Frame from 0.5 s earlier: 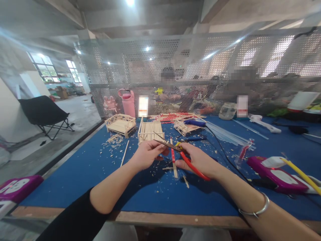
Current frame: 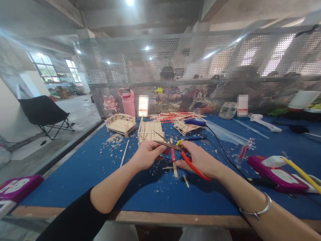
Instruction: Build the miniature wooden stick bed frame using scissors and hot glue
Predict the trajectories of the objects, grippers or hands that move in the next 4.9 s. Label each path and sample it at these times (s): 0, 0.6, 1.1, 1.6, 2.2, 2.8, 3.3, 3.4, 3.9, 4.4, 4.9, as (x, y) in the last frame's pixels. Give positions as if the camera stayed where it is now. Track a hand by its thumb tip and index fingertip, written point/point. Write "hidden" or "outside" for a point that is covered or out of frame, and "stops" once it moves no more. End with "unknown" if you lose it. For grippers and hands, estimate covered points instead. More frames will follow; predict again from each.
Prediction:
red and yellow handled scissors: (180, 149) (181, 151) (181, 150) (180, 152) (183, 146) (190, 141) (182, 144) (184, 143) (185, 141) (184, 142) (197, 137)
bunch of short wooden stick pieces: (166, 145) (161, 146) (163, 148) (168, 151) (166, 148) (166, 164) (171, 157) (172, 157) (173, 158) (172, 156) (165, 144)
left hand: (170, 148)/(169, 151) (163, 148)/(170, 148) (167, 149)/(172, 150) (173, 152)/(172, 159) (172, 150)/(168, 158) (168, 167)/(162, 170) (178, 159)/(174, 165) (182, 162)/(177, 168) (183, 163)/(176, 169) (182, 157)/(172, 167) (166, 147)/(165, 154)
right hand: (174, 162)/(178, 153) (182, 157)/(183, 155) (185, 157)/(185, 157) (183, 158)/(183, 159) (174, 153)/(179, 152) (181, 146)/(186, 147) (174, 157)/(177, 153) (174, 158)/(178, 153) (172, 160)/(179, 153) (171, 159)/(178, 151) (186, 141)/(191, 139)

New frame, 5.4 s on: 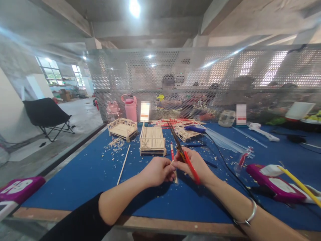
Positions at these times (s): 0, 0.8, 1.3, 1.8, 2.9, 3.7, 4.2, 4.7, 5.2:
red and yellow handled scissors: (182, 151) (182, 155) (184, 148) (189, 146) (182, 153) (186, 147) (182, 154) (188, 148) (188, 148)
bunch of short wooden stick pieces: (172, 163) (170, 165) (175, 167) (174, 161) (171, 166) (176, 167) (175, 170) (174, 164) (168, 155)
left hand: (182, 167)/(174, 174) (183, 171)/(177, 175) (182, 167)/(180, 176) (181, 163)/(178, 170) (185, 171)/(178, 180) (184, 170)/(180, 178) (182, 171)/(178, 180) (182, 166)/(178, 175) (176, 158)/(174, 165)
right hand: (173, 163)/(177, 161) (171, 165)/(176, 161) (172, 163)/(180, 158) (175, 157)/(179, 155) (173, 168)/(177, 164) (174, 162)/(180, 161) (171, 169)/(177, 164) (175, 161)/(180, 157) (176, 156)/(183, 156)

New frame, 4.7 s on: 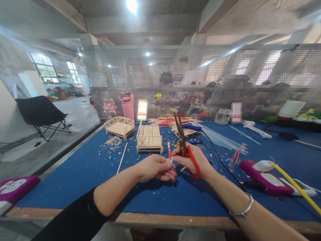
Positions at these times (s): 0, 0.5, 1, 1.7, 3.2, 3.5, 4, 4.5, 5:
red and yellow handled scissors: (184, 145) (184, 146) (178, 155) (178, 157) (185, 150) (182, 157) (187, 142) (180, 148) (184, 144)
bunch of short wooden stick pieces: (170, 161) (164, 153) (162, 151) (162, 153) (163, 154) (160, 153) (166, 155) (166, 154) (170, 157)
left hand: (178, 163)/(174, 172) (173, 156)/(170, 162) (168, 155)/(167, 157) (170, 156)/(168, 159) (171, 156)/(168, 162) (167, 157)/(165, 159) (174, 155)/(173, 162) (171, 154)/(171, 160) (177, 160)/(173, 166)
right hand: (171, 158)/(176, 155) (172, 153)/(179, 153) (175, 169)/(177, 161) (182, 164)/(182, 164) (178, 158)/(188, 159) (189, 171)/(183, 164) (175, 152)/(181, 149) (174, 159)/(175, 155) (171, 155)/(178, 150)

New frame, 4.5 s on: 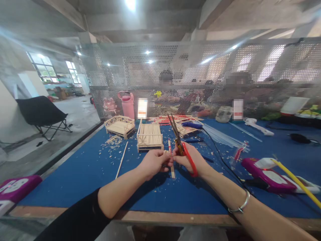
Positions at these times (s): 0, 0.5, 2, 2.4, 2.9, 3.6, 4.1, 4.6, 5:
red and yellow handled scissors: (181, 146) (185, 143) (197, 137) (191, 141) (191, 141) (188, 143) (184, 144) (185, 143) (186, 141)
bunch of short wooden stick pieces: (167, 153) (170, 155) (155, 157) hidden hidden hidden hidden hidden hidden
left hand: (172, 152)/(172, 159) (178, 158)/(174, 165) (156, 157)/(154, 166) (122, 156)/(121, 159) (111, 142)/(112, 147) (114, 145)/(112, 147) (117, 145)/(112, 145) (121, 142)/(118, 140) (130, 138)/(127, 147)
right hand: (175, 157)/(176, 153) (172, 153)/(179, 149) (186, 137)/(195, 145) (183, 144)/(192, 150) (182, 145)/(190, 151) (179, 147)/(191, 153) (177, 148)/(187, 153) (177, 146)/(188, 152) (175, 148)/(184, 150)

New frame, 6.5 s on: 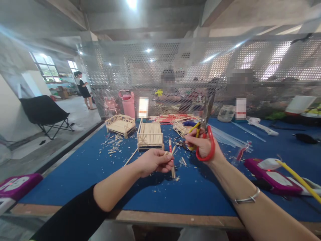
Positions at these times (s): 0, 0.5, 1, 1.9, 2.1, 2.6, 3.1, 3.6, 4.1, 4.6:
red and yellow handled scissors: (204, 128) (179, 146) (179, 149) (177, 155) (177, 154) (174, 155) (183, 154) (178, 157) (192, 157) (198, 161)
bunch of short wooden stick pieces: (167, 154) (159, 142) (161, 145) hidden hidden hidden hidden hidden hidden hidden
short wooden stick: (174, 150) (163, 137) (167, 140) (163, 147) (164, 146) (162, 147) (163, 148) (164, 148) (163, 148) (166, 155)
left hand: (178, 156)/(174, 162) (168, 141)/(163, 147) (170, 147)/(167, 153) (167, 150)/(164, 156) (166, 153)/(166, 158) (162, 152)/(164, 155) (158, 158)/(155, 165) (164, 154)/(166, 160) (163, 151)/(160, 161) (165, 156)/(162, 166)
right hand: (183, 136)/(191, 136) (173, 158)/(180, 153) (173, 161)/(177, 155) (177, 160)/(179, 162) (179, 161)/(176, 160) (173, 159)/(176, 160) (186, 161)/(185, 163) (181, 164)/(180, 165) (196, 168)/(200, 167) (171, 154)/(172, 157)

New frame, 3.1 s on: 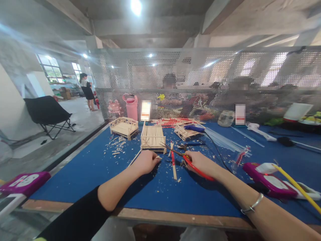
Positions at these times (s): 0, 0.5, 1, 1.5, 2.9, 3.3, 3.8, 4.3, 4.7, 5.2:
red and yellow handled scissors: (184, 156) (179, 159) (193, 159) (199, 163) stops
short wooden stick: (165, 150) (166, 150) (165, 150) (168, 157) hidden hidden hidden hidden hidden hidden
left hand: (160, 160)/(157, 166) (166, 155)/(169, 162) (165, 153)/(163, 162) (167, 158)/(164, 167) (159, 153)/(155, 161) (154, 159)/(156, 159) (136, 144)/(136, 148) (131, 139)/(134, 140) (156, 148)/(161, 146) (166, 163)/(166, 171)
right hand: (187, 163)/(186, 165) (182, 166)/(182, 167) (197, 170)/(201, 169) (173, 156)/(174, 159) (169, 158)/(169, 161) (169, 159)/(165, 158) (165, 170)/(164, 168) unknown

